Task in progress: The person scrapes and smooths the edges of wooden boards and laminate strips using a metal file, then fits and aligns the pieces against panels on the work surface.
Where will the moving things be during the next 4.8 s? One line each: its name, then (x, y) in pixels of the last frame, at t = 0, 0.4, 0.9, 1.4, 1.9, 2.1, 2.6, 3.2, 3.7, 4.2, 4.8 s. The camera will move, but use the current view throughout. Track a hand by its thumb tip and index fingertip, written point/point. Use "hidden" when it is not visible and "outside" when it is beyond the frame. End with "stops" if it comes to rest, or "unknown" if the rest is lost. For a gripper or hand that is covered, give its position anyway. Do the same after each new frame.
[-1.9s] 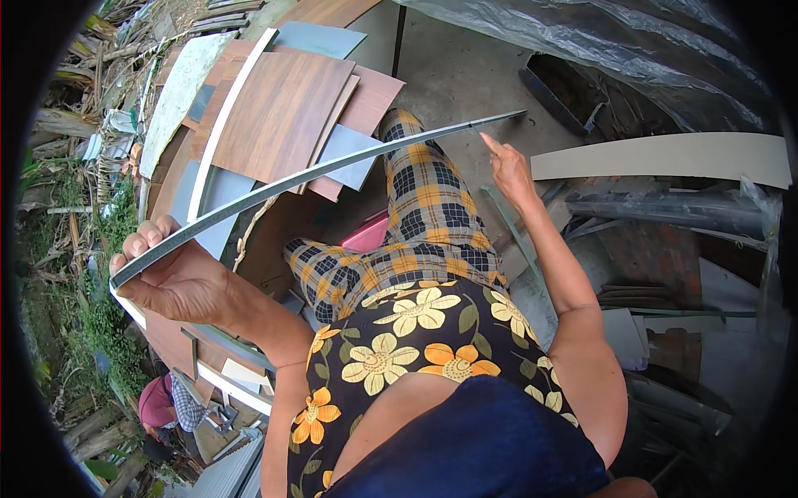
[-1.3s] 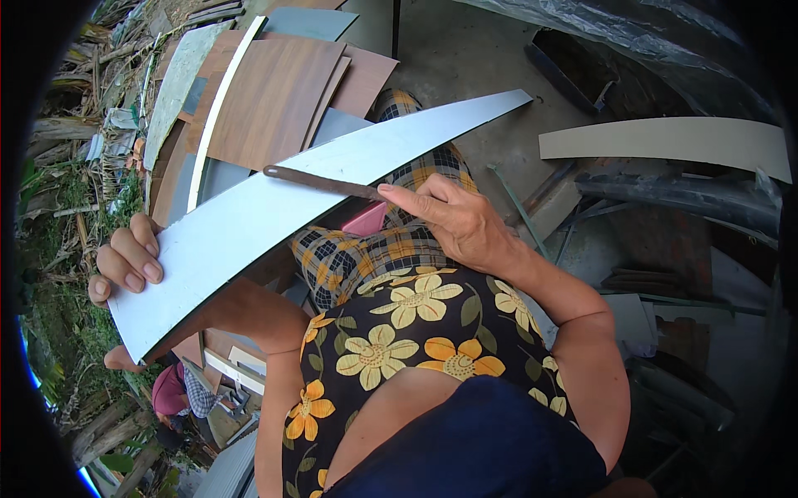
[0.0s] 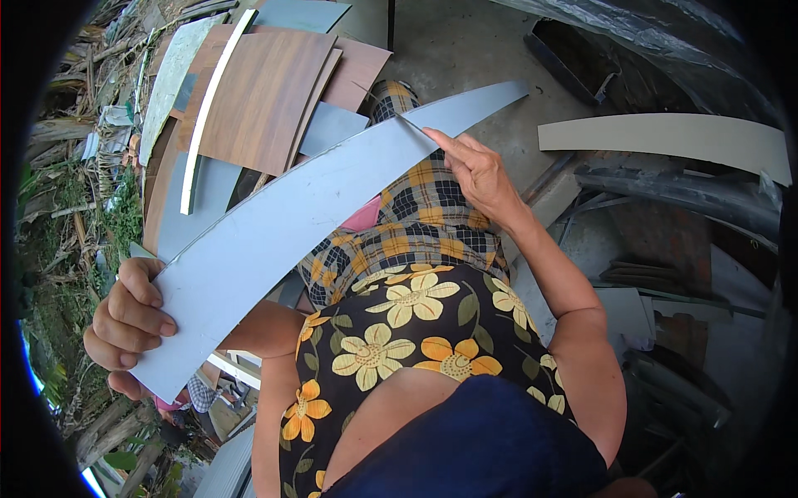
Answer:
long white and grey laminate board: (312, 199) (313, 197) (318, 190) (326, 195) (326, 195) (324, 199) (322, 198) (322, 191) (337, 175) (344, 171) (337, 172)
flat metal file blade: (421, 131) (421, 122) (486, 116) (487, 118) (463, 110) (460, 109) (453, 112) (466, 128) (489, 112) (488, 104) (455, 122)
left hand: (115, 388)/(134, 365) (117, 371)/(132, 355) (114, 357)/(131, 341) (118, 372)/(135, 356) (123, 365)/(139, 344) (129, 370)/(143, 352) (128, 371)/(143, 349) (118, 367)/(132, 340) (107, 354)/(123, 335) (110, 358)/(128, 346) (103, 338)/(124, 329)
right hand: (456, 158)/(428, 128) (463, 152)/(442, 124) (497, 130)/(491, 112) (481, 104)/(481, 93) (463, 116)/(463, 100) (463, 118)/(463, 101) (462, 128)/(456, 103) (497, 151)/(476, 128) (508, 138)/(493, 117) (506, 123)/(494, 103) (479, 150)/(466, 124)

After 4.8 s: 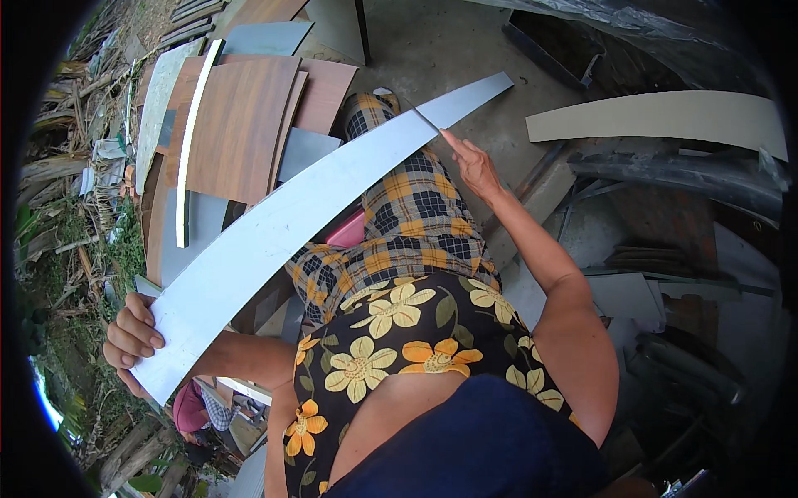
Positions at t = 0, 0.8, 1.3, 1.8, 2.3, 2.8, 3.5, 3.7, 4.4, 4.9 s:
long white and grey laminate board: (312, 199) (283, 190) (259, 166) (277, 190) (280, 196) (281, 200) (286, 200) (289, 197) (294, 195) (300, 186)
flat metal file blade: (435, 127) (403, 112) (366, 132) (366, 171) (442, 143) (421, 152) (440, 142) (420, 146) (487, 121) (519, 121)
left hand: (115, 374)/(133, 364) (177, 471)/(72, 341) (270, 163)/(207, 153) (153, 274)/(141, 240) (163, 290)/(145, 243) (171, 288)/(152, 245) (172, 288)/(158, 246) (167, 294)/(153, 251) (149, 307)/(138, 264) (132, 304)/(131, 271)
right hand: (462, 153)/(446, 128) (413, 130)/(415, 120) (383, 151)/(386, 138) (403, 192)/(388, 165) (466, 163)/(458, 148) (449, 170)/(437, 158) (457, 159)/(449, 145) (443, 160)/(434, 148) (497, 133)/(495, 126) (518, 136)/(517, 128)

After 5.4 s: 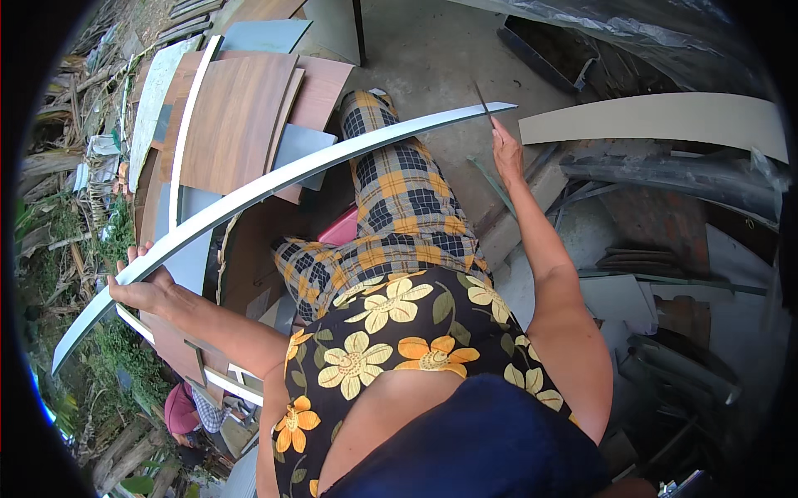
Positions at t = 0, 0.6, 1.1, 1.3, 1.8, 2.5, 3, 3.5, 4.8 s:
long white and grey laminate board: (284, 177) (260, 172) (233, 169) (239, 172) (243, 170) (239, 175) (245, 181) (243, 189) (241, 212)
flat metal file blade: (489, 115) (504, 125) (390, 133) (421, 123) (423, 136) (424, 144) (442, 142) (418, 144) (430, 131)
left hand: (111, 274)/(122, 262) (97, 258)/(123, 244) (194, 161)/(203, 163) (264, 143)/(225, 155) (288, 134)/(238, 149) (297, 140)/(242, 149) (305, 158)/(245, 141) (307, 155)/(244, 146) (118, 296)/(102, 254)
right hand: (494, 132)/(493, 120) (502, 131)/(503, 124) (417, 155)/(411, 133) (435, 147)/(430, 128) (439, 155)/(438, 146) (447, 157)/(441, 156) (456, 157)/(451, 162) (428, 159)/(432, 132) (442, 144)/(433, 129)

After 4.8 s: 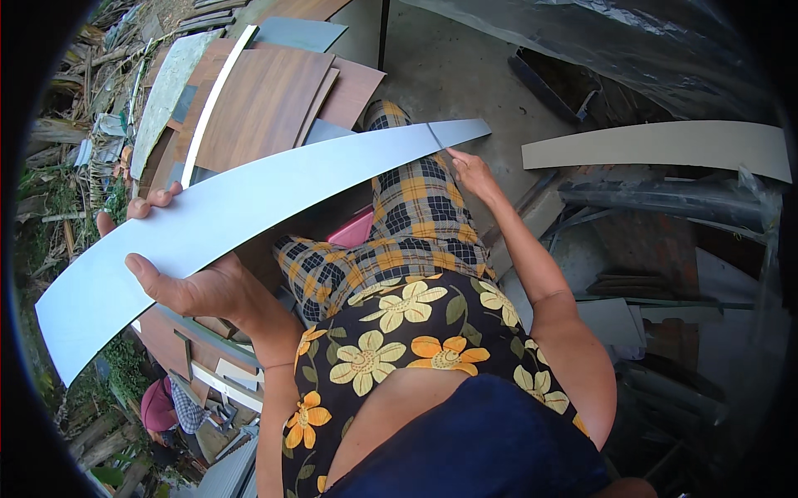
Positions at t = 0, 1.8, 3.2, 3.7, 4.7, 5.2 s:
long white and grey laminate board: (274, 193) (294, 219) (294, 216) (294, 199) (330, 56) (668, 91)
flat metal file blade: (441, 146) (465, 136) (469, 134) (452, 147) (432, 79) (661, 126)
left hand: (130, 261)/(115, 216) (176, 357)/(93, 286) (180, 357)/(99, 287) (147, 342)/(100, 232) (125, 89)/(124, 34) (206, 112)/(214, 63)
right hand: (452, 159)/(444, 144) (483, 152)/(472, 141) (478, 151)/(469, 139) (464, 170)/(457, 152) (436, 108)/(443, 96) (626, 108)/(620, 113)

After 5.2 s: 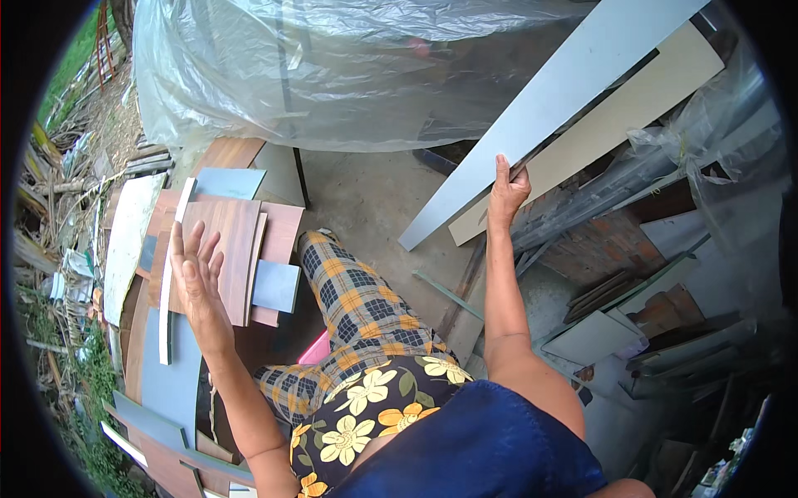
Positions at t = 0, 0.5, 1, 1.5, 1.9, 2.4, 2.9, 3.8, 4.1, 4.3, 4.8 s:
long white and grey laminate board: (530, 118) (546, 160) (551, 158) (523, 170) stops
flat metal file blade: (536, 152) (570, 173) (564, 174) (531, 207) (361, 255) (341, 258) stops
left hand: (180, 264)/(174, 223) (204, 261)/(204, 234) (219, 269)/(220, 245) (207, 290)/(193, 276) (214, 306)/(198, 297) (253, 310)/(224, 292) (182, 379)/(160, 385) (176, 416)/(174, 451) (178, 420)/(173, 446) (179, 422)/(172, 442) (185, 416)/(175, 432)
right hand: (500, 156)/(498, 162) (541, 167)/(536, 177) (554, 160)/(549, 174) (508, 211)/(505, 210) (364, 264)/(360, 244) (349, 272)/(344, 260) stops

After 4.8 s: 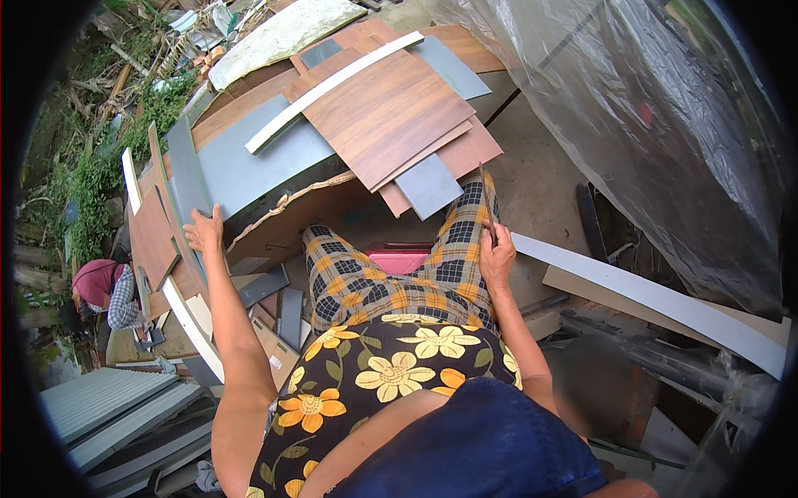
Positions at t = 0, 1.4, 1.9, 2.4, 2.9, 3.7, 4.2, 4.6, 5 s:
flat metal file blade: (490, 215) (488, 190) (399, 162) (399, 152) (384, 183) (356, 194) (455, 73) (500, 89) (401, 143)
green-edged notched grey board: (196, 203) (376, 191) (387, 178) (380, 181) (388, 206) (379, 187) (364, 190) (364, 191) (351, 198)
left hand: (214, 207)/(190, 212) (347, 215)/(354, 192) (349, 212)/(355, 193) (349, 212)/(356, 193) (333, 234)/(336, 223) (317, 235)/(308, 211) (318, 237)/(310, 214) (317, 237)/(310, 214) (304, 264)/(291, 253)
right hand: (486, 231)/(486, 222) (495, 225)/(496, 205) (436, 187)/(424, 166) (432, 166)/(429, 130) (405, 200)/(407, 183) (394, 215)/(380, 194) (468, 95)/(464, 83) (497, 101)/(494, 89) (430, 172)/(420, 155)

